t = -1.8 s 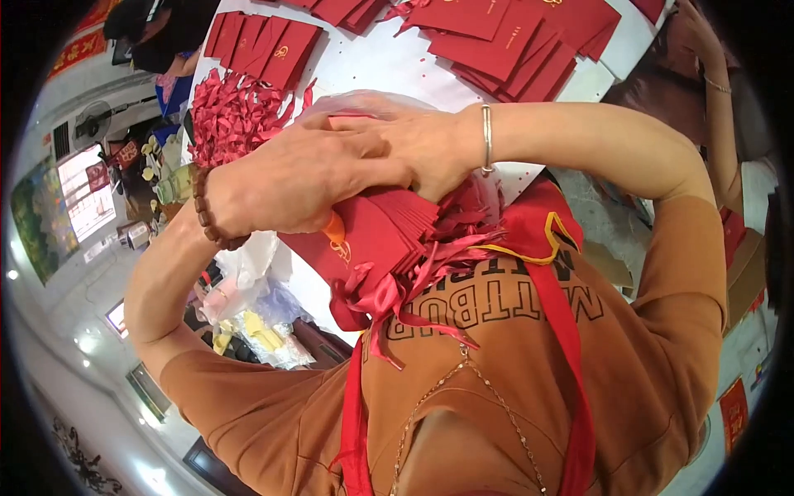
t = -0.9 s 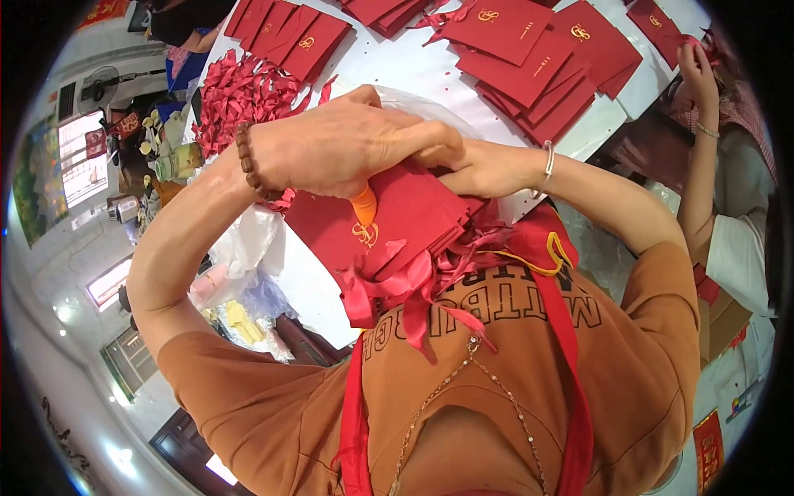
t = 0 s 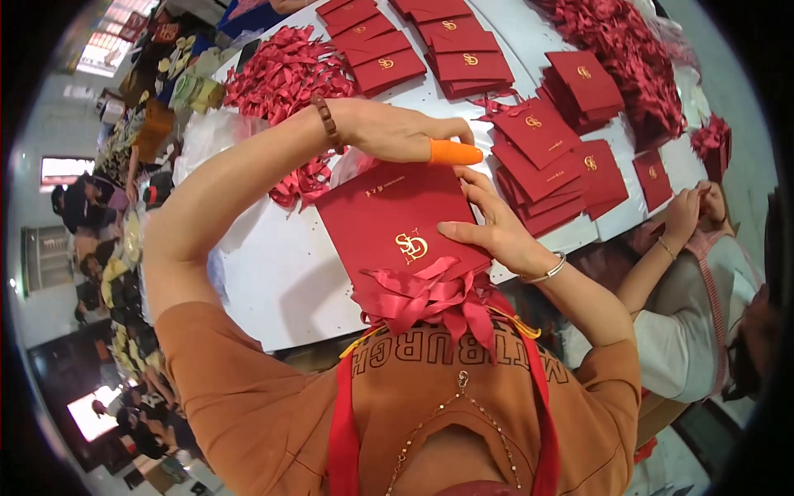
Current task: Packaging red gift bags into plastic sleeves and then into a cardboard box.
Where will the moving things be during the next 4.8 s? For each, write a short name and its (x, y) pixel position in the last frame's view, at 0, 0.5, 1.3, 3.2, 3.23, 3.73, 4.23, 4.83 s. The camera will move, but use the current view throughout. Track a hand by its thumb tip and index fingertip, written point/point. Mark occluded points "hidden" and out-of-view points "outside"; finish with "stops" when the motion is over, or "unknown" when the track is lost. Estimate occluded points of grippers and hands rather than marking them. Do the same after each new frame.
stack of red gift bags with ribbon handles: (407, 233) (414, 228) (418, 216) (407, 213) (410, 214) (412, 233) (404, 221) (409, 227)
clear plastic sleeve: (366, 167) (388, 140) (353, 207) (350, 172) stops
left hand: (471, 151)/(462, 148) (375, 157)/(375, 117) (311, 202)/(316, 182) (389, 212)/(335, 170) (390, 212)/(338, 171) (423, 244)/(433, 197) (435, 220)/(414, 161) (445, 230)/(427, 178)
right hand: (444, 231)/(447, 195) (450, 222)/(443, 191) (458, 212)/(450, 180) (443, 214)/(429, 163) (441, 220)/(422, 179) (438, 236)/(414, 201) (431, 239)/(417, 196) (475, 219)/(484, 153)

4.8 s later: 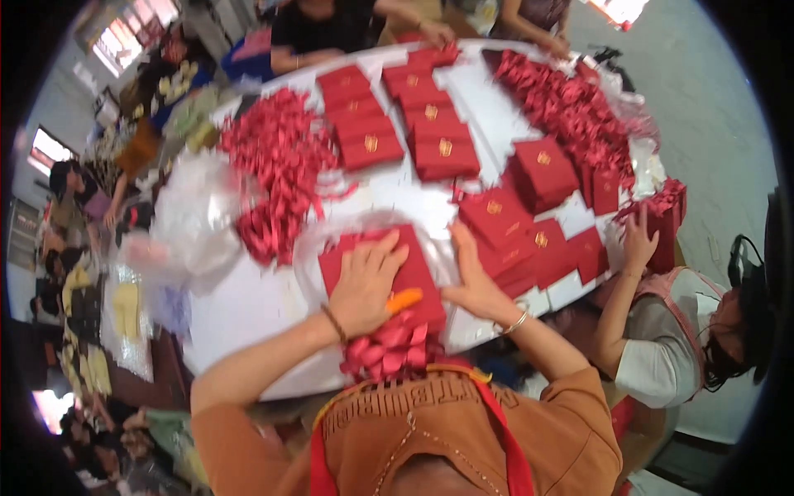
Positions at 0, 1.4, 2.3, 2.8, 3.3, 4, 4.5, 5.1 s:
stack of red gift bags with ribbon handles: (382, 291) (389, 313) (381, 300) (391, 300) (378, 309) stops
clear plastic sleeve: (378, 236) (442, 301) (433, 291) (440, 295) (382, 272) (378, 299) (372, 322) (358, 332)
left hand: (413, 296)/(401, 250) (404, 289)/(397, 242) (407, 290)/(402, 245) (418, 284)/(408, 238) (405, 277)/(400, 248) (329, 250)/(327, 230) (343, 371)/(340, 364) (304, 415)/(295, 404)
right hand: (440, 288)/(451, 230) (431, 389)/(429, 394) (463, 328)/(459, 260) (435, 370)/(477, 235) (418, 232)/(383, 232) (377, 277)/(354, 254) (370, 257)/(348, 259) (366, 273)/(343, 266)

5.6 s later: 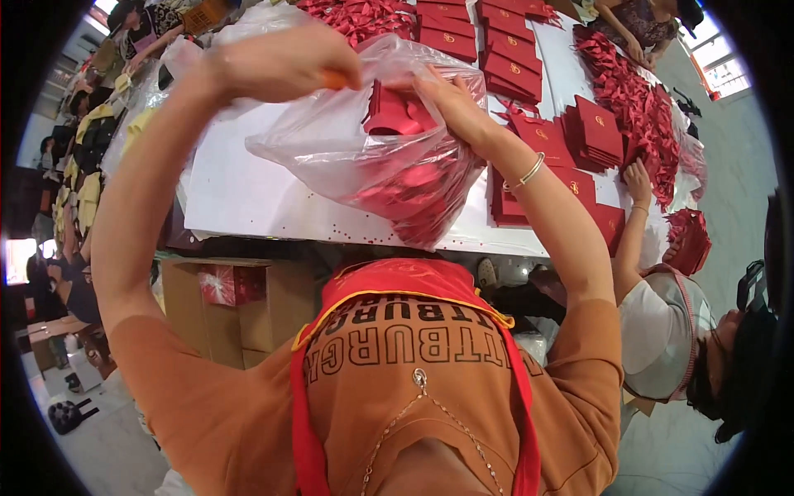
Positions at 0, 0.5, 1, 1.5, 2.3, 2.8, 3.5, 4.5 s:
stack of red gift bags with ribbon handles: (416, 143) (409, 146) (418, 146) (413, 161) (410, 153) (414, 163) (413, 159) (422, 160)
clear plastic sleeve: (385, 146) (393, 135) (434, 127) (385, 142) (382, 142) (392, 148) (374, 144) (419, 138)
left hand: (344, 84)/(351, 83) (420, 123)/(423, 87) (432, 154)/(445, 107) (433, 161)/(434, 118) (409, 114)/(422, 97) (349, 158)/(353, 122) (236, 124)/(246, 95) (391, 60)/(400, 50)
right hand: (418, 82)/(399, 83) (440, 62)/(420, 48) (529, 66)/(491, 37) (447, 116)/(436, 104) (446, 88)/(431, 87) (430, 97)/(424, 99) (436, 77)/(424, 89) (449, 96)/(440, 91)

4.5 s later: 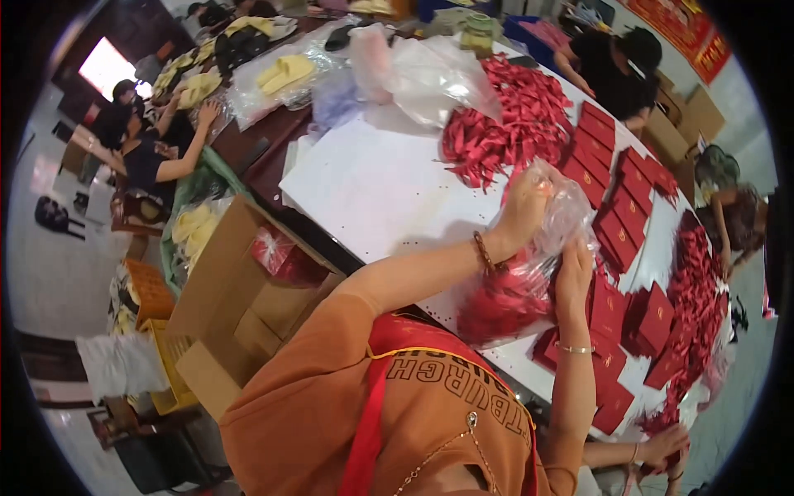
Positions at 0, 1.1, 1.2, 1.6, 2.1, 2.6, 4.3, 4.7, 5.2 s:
stack of red gift bags with ribbon handles: (519, 279) (515, 268) (516, 265) (528, 274) (538, 267) (531, 275) (472, 269) (460, 269) (473, 281)
clear plastic sleeve: (527, 260) (520, 251) (522, 250) (533, 265) (541, 263) (532, 273) (477, 271) (464, 271) (476, 281)
left hand: (548, 187)/(558, 184) (543, 157)/(561, 167) (540, 146)/(565, 161) (509, 153)/(525, 179) (556, 185)/(558, 203) (564, 208)/(567, 212) (449, 199)/(450, 191) (445, 175)/(450, 168) (489, 218)/(476, 230)
right hand: (568, 240)/(562, 230) (565, 232)/(555, 211) (568, 222)/(556, 212) (598, 249)/(585, 227) (605, 245)/(592, 248) (564, 230)/(553, 226) (554, 289)/(545, 280) (535, 286)/(524, 273) (547, 272)/(532, 269)

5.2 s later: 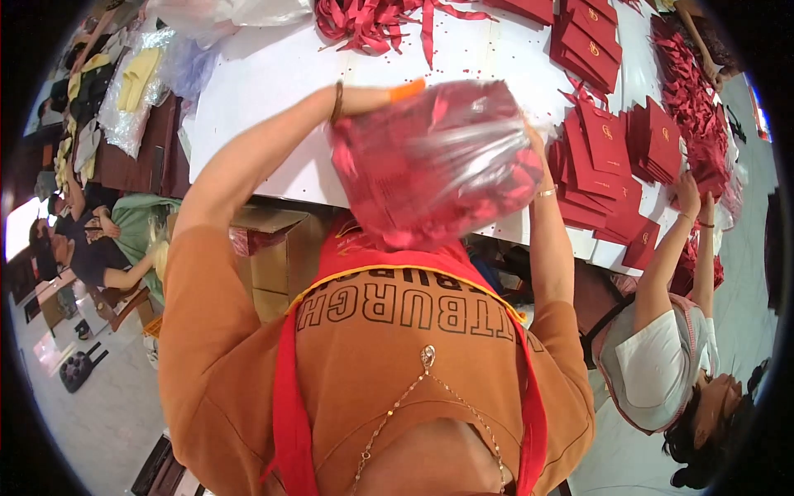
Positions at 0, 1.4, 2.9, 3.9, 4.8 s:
stack of red gift bags with ribbon handles: (434, 161) (405, 166) (405, 180) (403, 175) (418, 168)
clear plastic sleeve: (438, 159) (416, 165) (412, 177) (409, 177) (423, 165)
left hand: (414, 86)/(409, 102) (494, 129)/(485, 135) (438, 102)/(433, 131) (499, 161)/(490, 117) (389, 97)/(401, 97)
right hand: (518, 116)/(499, 116) (492, 162)/(480, 156) (501, 152)/(480, 154) (487, 163)/(477, 155) (499, 127)/(497, 136)

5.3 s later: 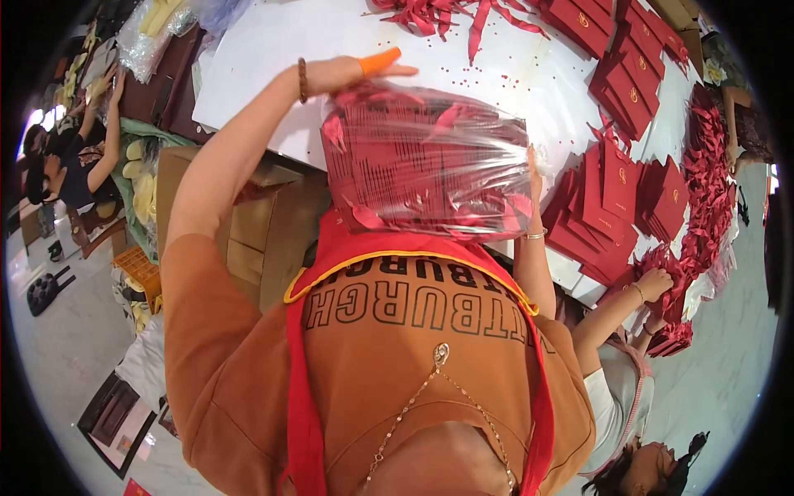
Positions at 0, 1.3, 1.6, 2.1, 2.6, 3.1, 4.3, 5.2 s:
stack of red gift bags with ribbon handles: (426, 161) (415, 171) (415, 171) (415, 168) (465, 114) (513, 130) (533, 120) (529, 155)
clear plastic sleeve: (431, 161) (422, 170) (422, 171) (422, 167) (466, 103) (516, 123) (541, 103) (538, 140)
left hand: (395, 62)/(408, 79) (467, 100)/(462, 113) (503, 132)/(482, 143) (435, 54)/(456, 45) (351, 78)/(377, 76) (592, 89)/outside outside (579, 77)/(588, 36)
right hand: (525, 147)/(513, 148) (509, 165)/(498, 160) (507, 165)/(498, 158) (514, 160)/(508, 152) (587, 41)/(569, 23) outside/(545, 24) (650, 86)/(623, 52) (673, 114)/(604, 58)

